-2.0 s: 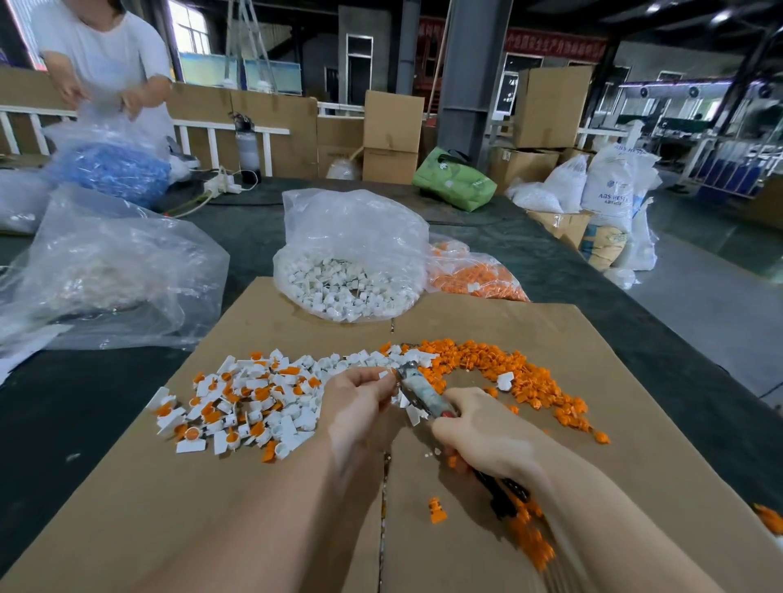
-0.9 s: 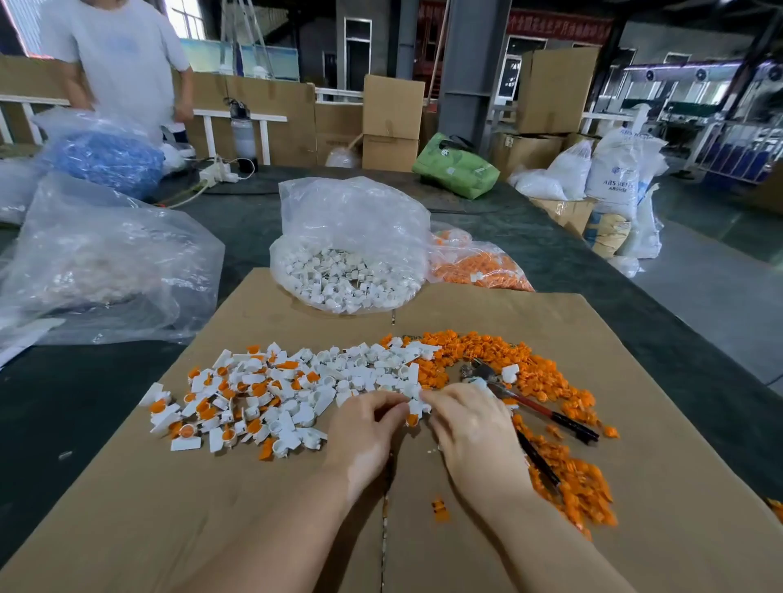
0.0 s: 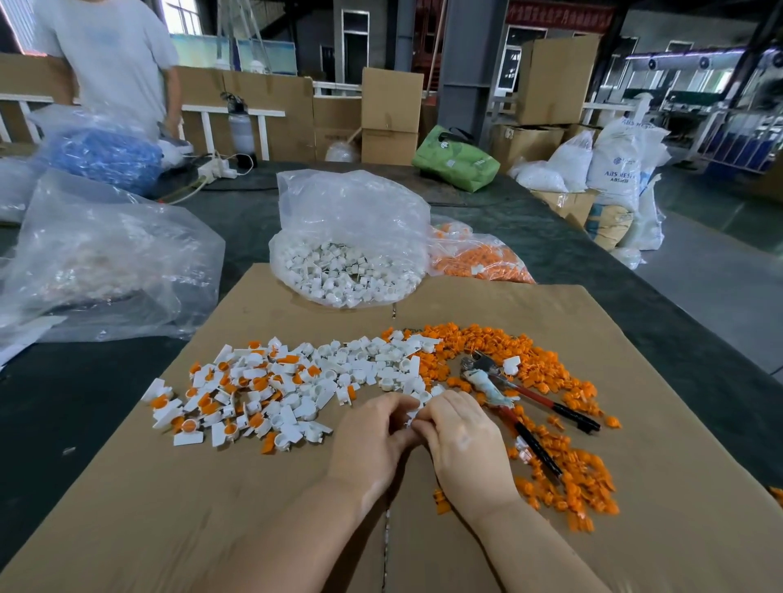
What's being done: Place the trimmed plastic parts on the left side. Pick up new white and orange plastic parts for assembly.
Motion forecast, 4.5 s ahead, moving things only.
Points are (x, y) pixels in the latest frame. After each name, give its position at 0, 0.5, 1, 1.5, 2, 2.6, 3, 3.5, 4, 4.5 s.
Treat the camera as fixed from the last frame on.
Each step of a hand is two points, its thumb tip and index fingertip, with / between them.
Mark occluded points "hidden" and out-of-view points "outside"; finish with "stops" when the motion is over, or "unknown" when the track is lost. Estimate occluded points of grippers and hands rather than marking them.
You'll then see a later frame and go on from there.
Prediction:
assembled white and orange plastic part: (412, 417) (413, 419) (412, 414) (377, 399) hidden hidden hidden hidden hidden hidden
white plastic part: hidden hidden hidden hidden hidden hidden (416, 414) (401, 404) (408, 400) (409, 404)
left hand: (426, 420)/(420, 395) (428, 424)/(422, 397) (420, 424)/(420, 394) (380, 397)/(391, 378) (383, 392)/(348, 354) (431, 404)/(432, 387) (432, 411)/(426, 399) (409, 401)/(409, 380) (411, 400)/(412, 404) (410, 405)/(412, 404)
right hand: (420, 425)/(427, 427) (418, 432)/(427, 432) (429, 418)/(425, 416) (449, 409)/(443, 404) (462, 420)/(462, 392) (455, 400)/(456, 388) (448, 410)/(442, 407) (440, 404)/(430, 401) (425, 405)/(429, 410) (422, 415)/(432, 422)

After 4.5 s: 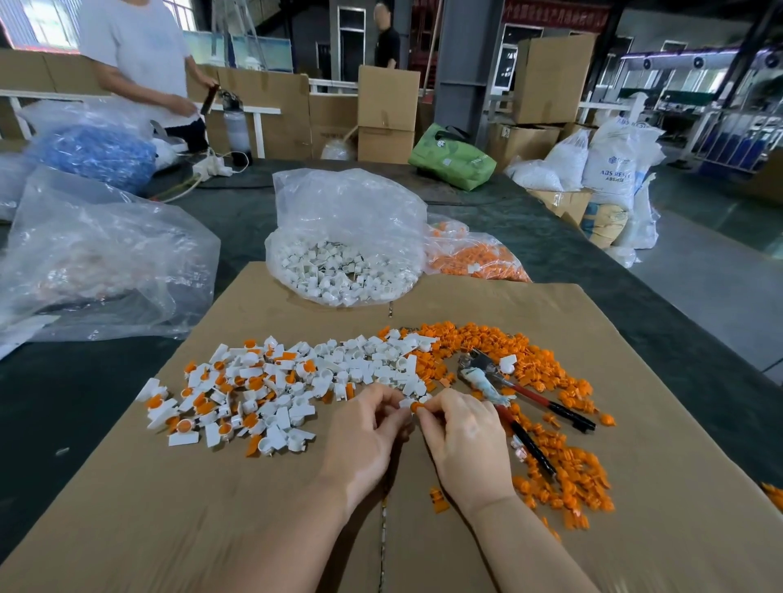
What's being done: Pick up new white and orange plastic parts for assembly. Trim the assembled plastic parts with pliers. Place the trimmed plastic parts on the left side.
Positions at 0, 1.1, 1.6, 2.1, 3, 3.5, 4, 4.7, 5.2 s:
pliers with red and black handles: (507, 399) (507, 399) (507, 399) (502, 394) (441, 413) (443, 407) (504, 391) (516, 395) (516, 395)
white plastic part: (406, 402) (401, 401) (401, 400) (396, 395) (381, 361) (383, 361) (396, 390) (405, 401) (402, 404)
orange plastic insert: (415, 406) (410, 407) (410, 405) (405, 401) (387, 362) (391, 362) (401, 399) (405, 411) (401, 413)
left hand: (406, 404)/(408, 403) (401, 395)/(408, 397) (404, 397)/(399, 396) (404, 394)/(398, 397) (384, 364)/(389, 365) (389, 363)/(393, 368) (392, 386)/(399, 380) (401, 395)/(411, 387) (409, 415)/(414, 388)
right hand: (419, 414)/(429, 421) (412, 413)/(406, 396) (464, 386)/(481, 356) (496, 393)/(516, 385) (434, 418)/(440, 428) (433, 404)/(449, 420) (479, 388)/(503, 384) (417, 412)/(416, 415) (409, 418)/(409, 417)

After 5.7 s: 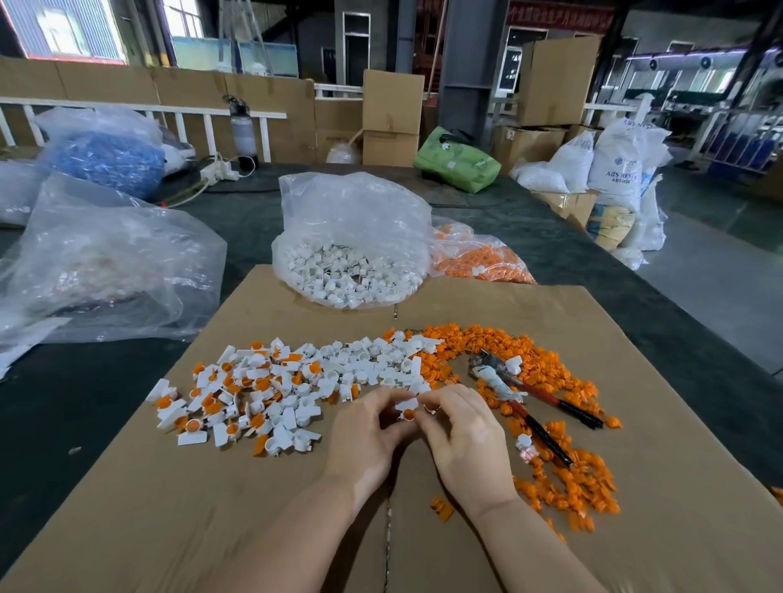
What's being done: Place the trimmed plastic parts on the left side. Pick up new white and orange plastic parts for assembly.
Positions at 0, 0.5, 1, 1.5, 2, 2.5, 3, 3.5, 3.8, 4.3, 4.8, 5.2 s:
orange plastic insert: (409, 415) (398, 401) hidden hidden hidden hidden hidden hidden hidden hidden hidden hidden
white plastic part: hidden hidden hidden hidden (415, 408) (400, 396) (407, 402) (404, 402) (403, 404) (404, 398) stops
left hand: (419, 415)/(419, 391) (409, 410)/(413, 394) (333, 393)/(340, 359) (433, 401)/(436, 392) (423, 405)/(424, 385) (402, 394)/(405, 389) (402, 404)/(407, 404) (394, 398)/(405, 391) (397, 401)/(409, 390) (407, 401)/(409, 392) (408, 400)/(410, 391) (407, 397)/(405, 386)
right hand: (422, 416)/(420, 407) (446, 412)/(435, 402) (460, 403)/(460, 349) (447, 397)/(440, 370) (444, 413)/(434, 399) (421, 404)/(428, 410) (420, 419)/(433, 430) (410, 418)/(417, 401) (417, 414)/(410, 391) (418, 415)/(409, 393) (420, 413)/(410, 393) (487, 374)/(503, 357)

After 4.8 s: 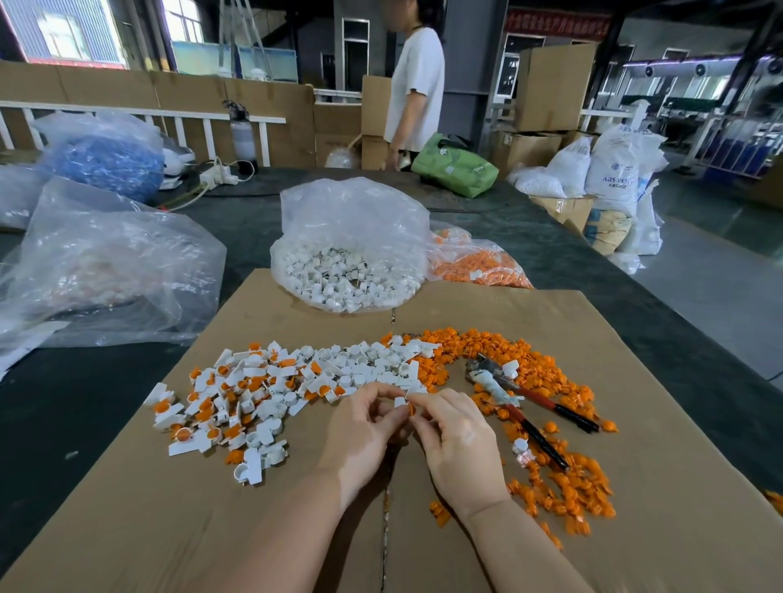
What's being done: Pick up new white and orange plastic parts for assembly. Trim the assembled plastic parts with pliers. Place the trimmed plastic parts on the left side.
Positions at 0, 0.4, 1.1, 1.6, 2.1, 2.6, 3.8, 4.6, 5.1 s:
pliers with red and black handles: (516, 400) (507, 395) (472, 384) (429, 408) (434, 412) (440, 409) (504, 394) (510, 399) (510, 399)
white plastic part: (401, 402) (402, 401) (384, 378) (372, 366) (375, 366) (378, 367) (393, 396) (399, 406) (375, 399)
orange plastic insert: (411, 410) (409, 407) (394, 379) (380, 368) (384, 368) (387, 369) (393, 403) (400, 414) (378, 399)
left hand: (406, 404)/(408, 395) (404, 401)/(403, 390) (396, 377)/(390, 369) (375, 369)/(372, 363) (378, 370)/(378, 362) (381, 370)/(381, 364) (385, 387)/(392, 386) (408, 415)/(409, 384) (378, 397)/(389, 381)
right hand: (417, 418)/(408, 397) (484, 378)/(499, 361) (460, 381)/(478, 394) (419, 414)/(419, 429) (423, 421)/(426, 430) (427, 427)/(425, 426) (475, 390)/(508, 373) (415, 418)/(409, 409) (446, 405)/(442, 395)

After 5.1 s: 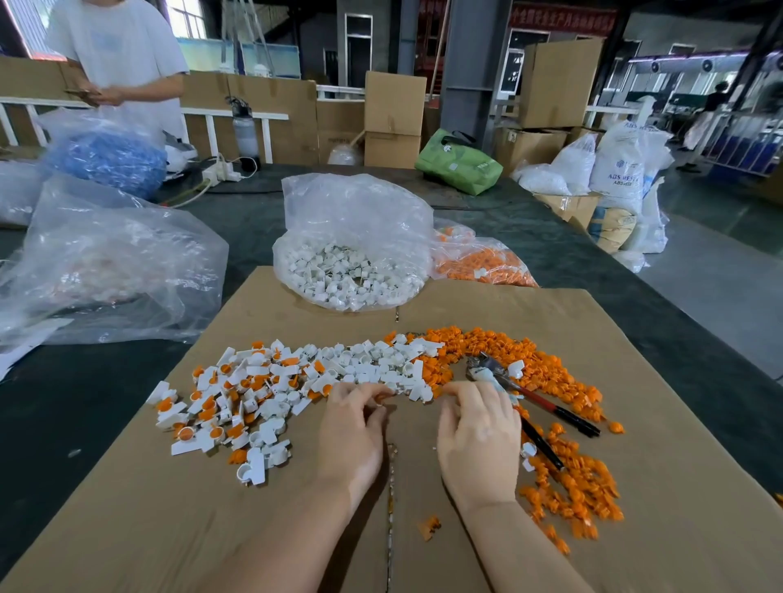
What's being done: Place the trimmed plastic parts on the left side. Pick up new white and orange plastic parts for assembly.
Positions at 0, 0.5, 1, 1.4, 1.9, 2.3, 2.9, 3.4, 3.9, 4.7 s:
white plastic part: hidden hidden hidden hidden (413, 412) (398, 410) (401, 400) (390, 393) (396, 398) (401, 404)
left hand: (382, 397)/(393, 381) (363, 397)/(353, 361) (403, 398)/(416, 388) (422, 405)/(428, 385) (419, 408)/(421, 391) (411, 412)/(405, 389) (401, 395)/(403, 387) (385, 389)/(388, 389) (392, 394)/(396, 395) (401, 401)/(402, 403)
right hand: (450, 405)/(447, 396) (460, 424)/(455, 406) (454, 428)/(448, 415) (455, 415)/(445, 404) (447, 411)/(455, 405) (443, 400)/(440, 394) (433, 405)/(432, 403) (407, 419)/(412, 404) (429, 418)/(420, 405) (413, 419)/(426, 428)

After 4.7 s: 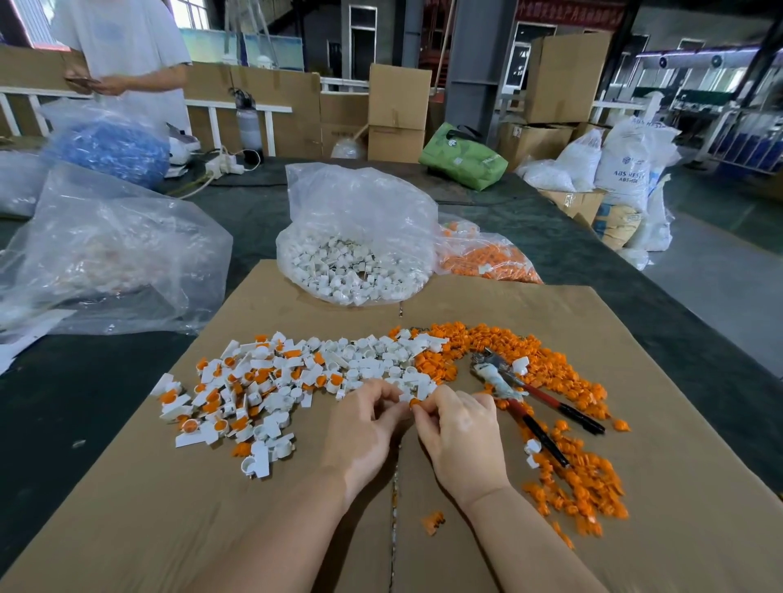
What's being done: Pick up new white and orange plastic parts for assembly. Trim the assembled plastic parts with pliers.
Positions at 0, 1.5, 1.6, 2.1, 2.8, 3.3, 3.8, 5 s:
pliers with red and black handles: (520, 397) (520, 397) (520, 397) (520, 395) (463, 379) (444, 397) (447, 394) (456, 399)
white plastic part: (405, 399) (403, 394) (402, 394) (402, 391) (395, 365) (384, 358) (385, 355) (383, 368)
orange plastic insert: (414, 402) (411, 402) (412, 403) (411, 398) (404, 365) (391, 360) (393, 356) (391, 368)
left hand: (405, 396)/(406, 398) (408, 394)/(405, 390) (408, 394)/(404, 389) (407, 391)/(404, 393) (403, 363)/(403, 369) (387, 360)/(389, 363) (390, 359)/(391, 361) (388, 369)/(390, 373)
right hand: (417, 414)/(431, 423) (416, 411)/(410, 393) (414, 412)/(410, 394) (500, 379)/(539, 374) (450, 384)/(465, 403) (434, 406)/(436, 418) (440, 407)/(439, 409) (436, 403)/(445, 397)

